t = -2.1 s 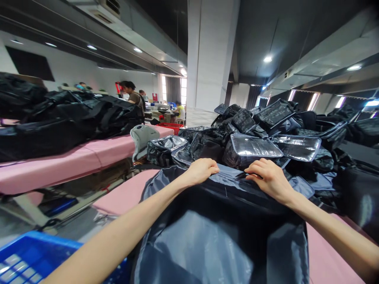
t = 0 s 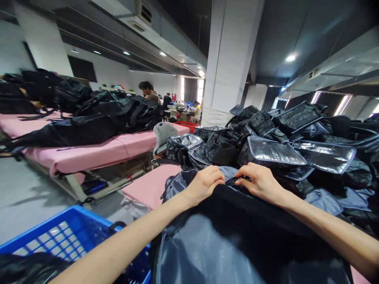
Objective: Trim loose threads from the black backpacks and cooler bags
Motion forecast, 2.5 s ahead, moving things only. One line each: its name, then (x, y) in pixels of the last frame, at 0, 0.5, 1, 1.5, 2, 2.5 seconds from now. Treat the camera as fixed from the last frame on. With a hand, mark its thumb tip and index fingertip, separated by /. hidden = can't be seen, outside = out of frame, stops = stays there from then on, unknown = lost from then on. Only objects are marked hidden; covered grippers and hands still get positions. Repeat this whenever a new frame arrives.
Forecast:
black camouflage bag with grey lining: (246, 235) (247, 234) (246, 236) (248, 248) (246, 257) (255, 283)
small black thread snips: (236, 179) (247, 171) (234, 179) (291, 209) (287, 195) (285, 200)
left hand: (222, 179)/(222, 185) (223, 180)/(225, 181) (222, 173)/(221, 179) (252, 202)/(250, 205) (251, 209)/(254, 202) outside
right hand: (238, 180)/(237, 179) (243, 174)/(242, 173) (237, 177)/(239, 177) (285, 211)/(282, 206) (280, 198)/(278, 193) (276, 203)/(275, 195)

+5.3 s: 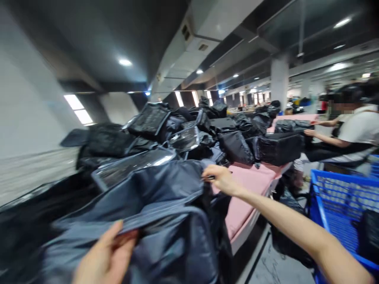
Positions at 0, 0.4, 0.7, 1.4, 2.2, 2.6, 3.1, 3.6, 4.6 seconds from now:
black camouflage bag with grey lining: (142, 229) (147, 252) (171, 239) (166, 242) stops
small black thread snips: (210, 178) (226, 173) (227, 165) (203, 192) (167, 202) (164, 204) (169, 201) (175, 199) (172, 202)
right hand: (203, 180)/(204, 180) (222, 176)/(223, 177) (223, 163)/(223, 164) (199, 193)/(196, 187) (173, 201)/(170, 202) (173, 200)/(170, 201) (178, 199)/(176, 199) (183, 197)/(179, 197) (179, 200)/(174, 200)

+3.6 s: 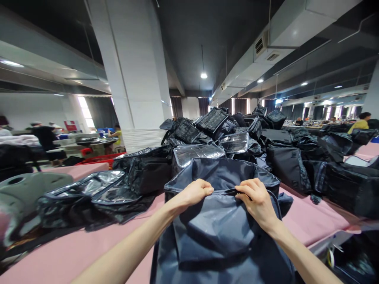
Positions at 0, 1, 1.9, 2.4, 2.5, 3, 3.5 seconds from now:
black camouflage bag with grey lining: (221, 221) (220, 221) (220, 216) (227, 219) (223, 221) (229, 225) (228, 227)
small black thread snips: (232, 190) (229, 192) (291, 195) (289, 215) (282, 213) (284, 213) (294, 219)
left hand: (213, 191)/(207, 197) (212, 193)/(207, 198) (212, 182)/(213, 188) (193, 203)/(195, 197) (174, 208)/(176, 200) (153, 228)/(158, 222) (158, 243)/(179, 240)
right hand: (238, 192)/(235, 190) (235, 193)/(232, 191) (291, 200)/(290, 194) (272, 208)/(271, 205) (272, 210)/(272, 206) (272, 210)/(273, 205) (278, 219)/(283, 226)

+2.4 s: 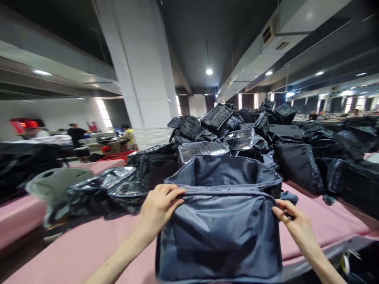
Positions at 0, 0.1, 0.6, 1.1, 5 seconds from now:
black camouflage bag with grey lining: (220, 217) (217, 218) (223, 222) (221, 225) (247, 191)
small black thread snips: (285, 213) (279, 211) (281, 211) (290, 218) (278, 178)
left hand: (186, 200)/(188, 194) (167, 205)/(170, 197) (146, 224)/(153, 218) (150, 239)/(171, 237) unknown
right hand: (268, 206)/(268, 202) (268, 208)/(269, 204) (268, 208)/(271, 202) (274, 217)/(280, 225) (277, 180)/(271, 172)

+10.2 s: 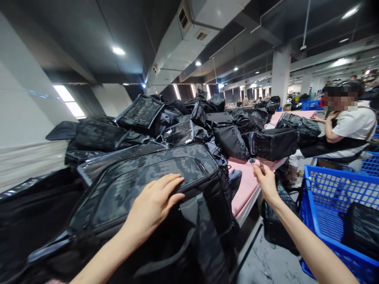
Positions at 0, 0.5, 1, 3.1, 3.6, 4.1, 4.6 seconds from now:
black camouflage bag with grey lining: (157, 213) (182, 181) (149, 210) (168, 192) (156, 238) (147, 244) (139, 245)
small black thread snips: (257, 163) (229, 219) (234, 214) (178, 234) (179, 204) (141, 245) (131, 255)
right hand: (254, 163)/(251, 164) (215, 220)/(217, 209) (226, 220)/(224, 213) (153, 247)/(165, 222) (168, 212)/(168, 203) (150, 240)/(142, 244) (147, 248)/(137, 251)

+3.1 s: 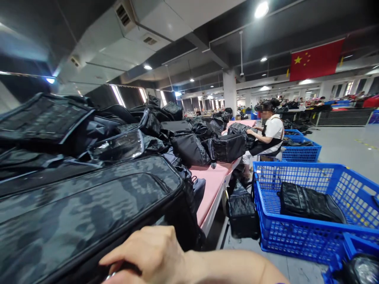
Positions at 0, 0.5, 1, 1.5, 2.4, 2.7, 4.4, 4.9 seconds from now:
black camouflage bag with grey lining: (95, 225) outside outside outside outside outside (75, 243) hidden
small black thread snips: (114, 274) (115, 235) outside outside outside outside hidden hidden
right hand: outside/(90, 269) (96, 251)/(96, 240) outside outside outside outside outside unknown

